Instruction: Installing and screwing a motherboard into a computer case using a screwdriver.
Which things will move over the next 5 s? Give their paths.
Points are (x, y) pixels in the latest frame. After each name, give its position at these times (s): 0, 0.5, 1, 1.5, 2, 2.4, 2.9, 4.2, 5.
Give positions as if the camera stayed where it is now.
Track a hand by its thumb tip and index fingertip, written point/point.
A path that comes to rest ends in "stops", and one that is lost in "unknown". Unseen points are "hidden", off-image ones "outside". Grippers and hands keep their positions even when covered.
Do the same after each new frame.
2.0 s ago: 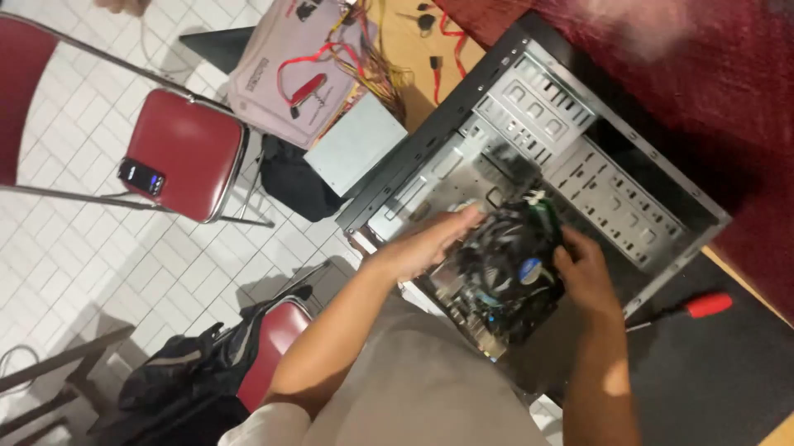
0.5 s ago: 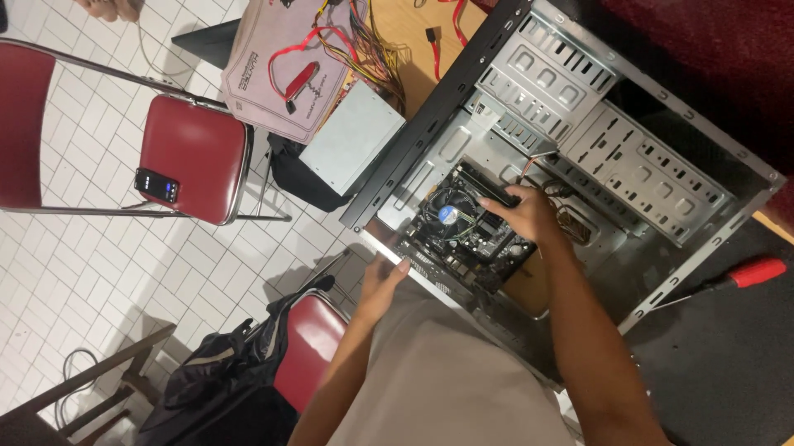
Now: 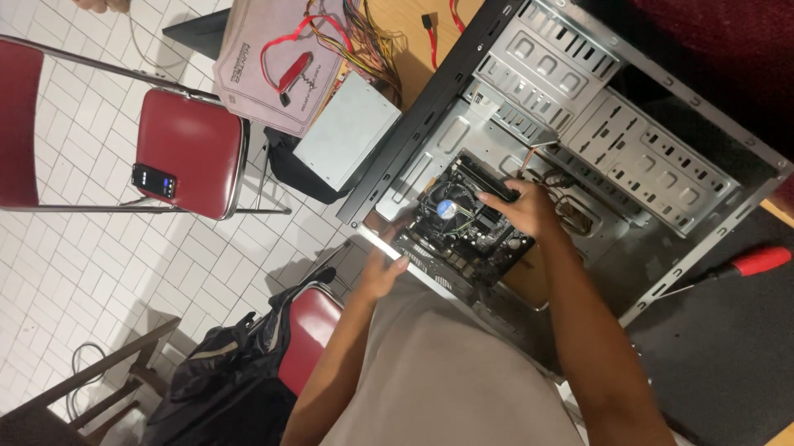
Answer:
left hand: (405, 259)/(397, 226) (410, 256)/(417, 215) (400, 263)/(412, 223) (427, 258)/(411, 211) (425, 264)/(420, 199) (404, 272)/(397, 225) (431, 245)/(415, 208) (396, 258)/(427, 230) (393, 234)/(423, 209)
right hand: (479, 198)/(507, 189) (482, 201)/(509, 191) (486, 194)/(505, 184) (492, 192)/(509, 181) (488, 194)/(509, 181) (489, 199)/(510, 188) (488, 195)/(508, 190) (507, 191)/(509, 185) (496, 194)/(503, 187)

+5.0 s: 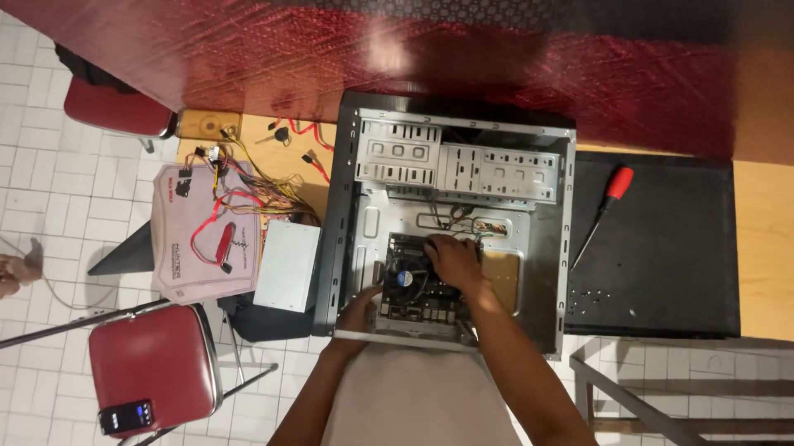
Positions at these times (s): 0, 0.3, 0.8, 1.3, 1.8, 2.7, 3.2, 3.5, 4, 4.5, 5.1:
left hand: (372, 322)/(384, 288) (372, 318)/(383, 288) (374, 318)/(387, 288) (372, 315)/(388, 287) (367, 319)/(391, 286) (394, 314)/(383, 285) (376, 317)/(387, 284) (384, 315)/(387, 286) (381, 332)/(382, 298) (387, 326)/(385, 298) (373, 317)/(376, 305)
right hand: (427, 245)/(431, 237) (424, 247)/(428, 238) (417, 254)/(424, 243) (417, 254)/(423, 242) (421, 255)/(423, 240) (427, 249)/(421, 240) (428, 253)/(429, 239) (506, 255)/(505, 249) (529, 287)/(528, 276) (591, 317)/(588, 325) (601, 317)/(595, 324)

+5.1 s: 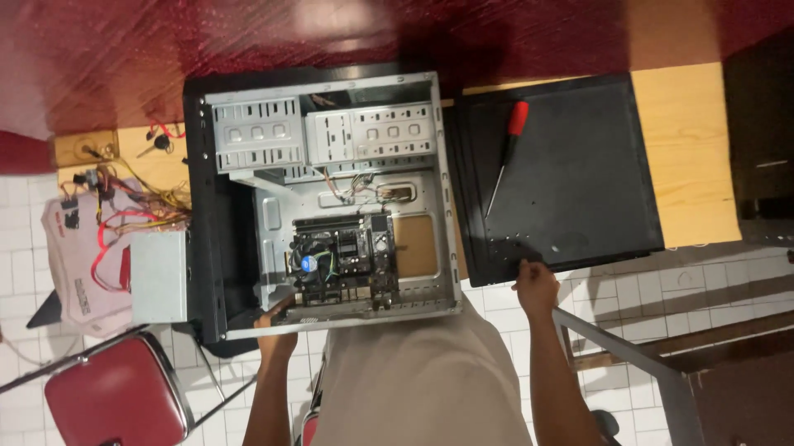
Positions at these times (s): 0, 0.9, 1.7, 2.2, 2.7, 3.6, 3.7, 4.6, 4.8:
left hand: (294, 310)/(296, 297) (272, 340)/(258, 336) (401, 263)/(395, 247) (394, 263)/(395, 261) (328, 253)/(326, 246) (363, 278)/(362, 266) (376, 278)/(366, 262) (375, 283)/(377, 271) (377, 283)/(374, 275)
right hand: (523, 260)/(521, 269) (492, 239)/(499, 242) (494, 217)/(495, 217) (392, 262)/(396, 262) (471, 217)/(471, 218) (574, 242)/(571, 242) (580, 250)/(577, 249) (487, 295)/(488, 288) (493, 291)/(489, 296)

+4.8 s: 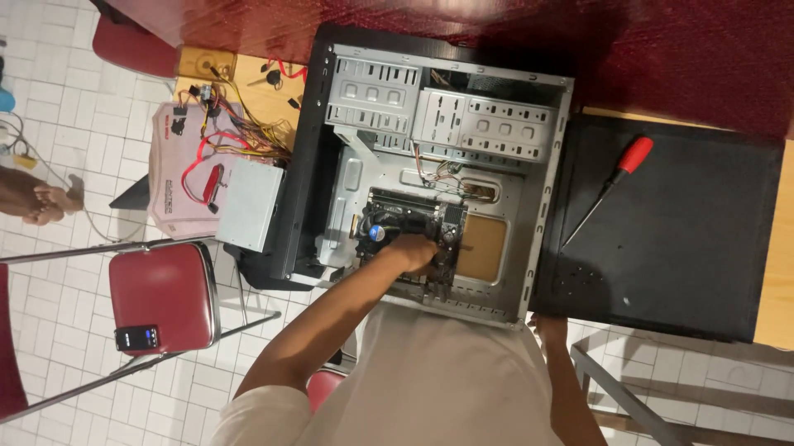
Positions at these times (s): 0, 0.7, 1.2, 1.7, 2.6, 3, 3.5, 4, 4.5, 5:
left hand: (432, 266)/(430, 257) (436, 263)/(435, 264) (438, 269)/(435, 268) (433, 270)/(434, 270) (448, 232)/(439, 234) (422, 187)/(420, 189) (428, 193)/(423, 194) (438, 196)/(435, 192) stops
right hand: (536, 311)/(530, 315) (525, 320)/(527, 321) (524, 332)/(527, 330) (531, 328)/(531, 331) (613, 326)/(606, 327) (634, 247)/(625, 242) (444, 249)/(454, 230) (434, 251)/(452, 229) (428, 260)/(451, 232) (427, 263)/(450, 232)

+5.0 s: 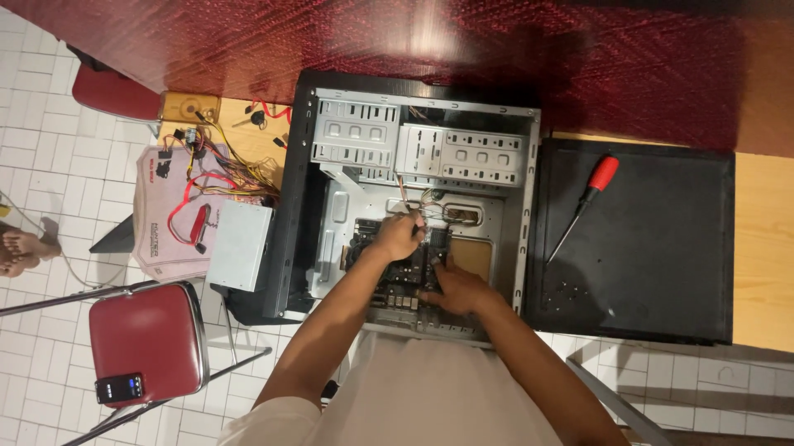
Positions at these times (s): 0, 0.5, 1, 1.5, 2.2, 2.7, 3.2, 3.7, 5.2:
left hand: (423, 233)/(420, 229) (405, 215)/(403, 213) (372, 213)/(366, 214) (358, 208)/(354, 207) (358, 210)/(357, 210) (356, 208)/(353, 210) (355, 208)/(353, 211) (354, 216)/(352, 211) (409, 236)/(422, 251)
right hand: (417, 297)/(438, 263) (420, 296)/(437, 271) (428, 297)/(438, 281) (430, 298)/(442, 279) (427, 297)/(441, 279) (432, 291)/(438, 277) (448, 293)/(443, 284) (448, 292)/(449, 295) (557, 232)/(558, 242)

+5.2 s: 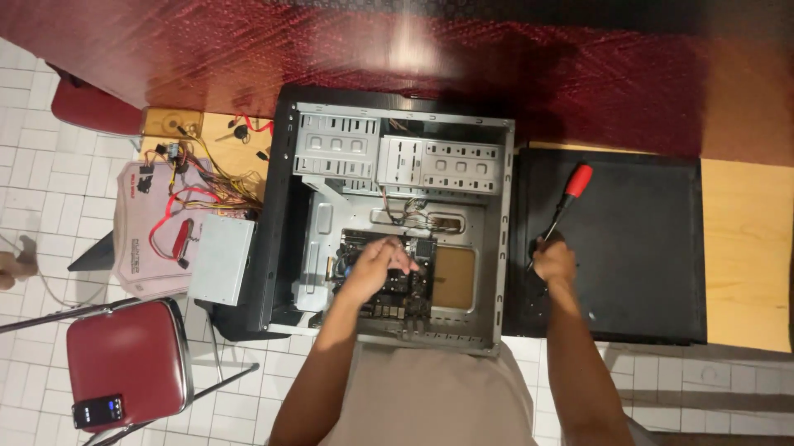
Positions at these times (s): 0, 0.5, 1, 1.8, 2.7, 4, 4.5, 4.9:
red-handled screwdriver: (562, 207) (640, 237) (571, 272) (550, 280) (546, 274) (469, 242) (465, 242) (454, 240)
left hand: (391, 245)/(405, 260) (409, 272)/(415, 284) (431, 282)/(434, 282) (429, 272)/(434, 285) (439, 267)/(437, 293) (434, 228)/(440, 260) (431, 229)/(437, 262) (443, 247)/(443, 249)
right hand: (538, 238)/(539, 248) (584, 254)/(580, 268) (477, 279)/(471, 279) (466, 284)/(459, 263) (547, 266)/(538, 270) (457, 239)/(466, 236) (452, 242)/(463, 236) (441, 245)/(456, 241)

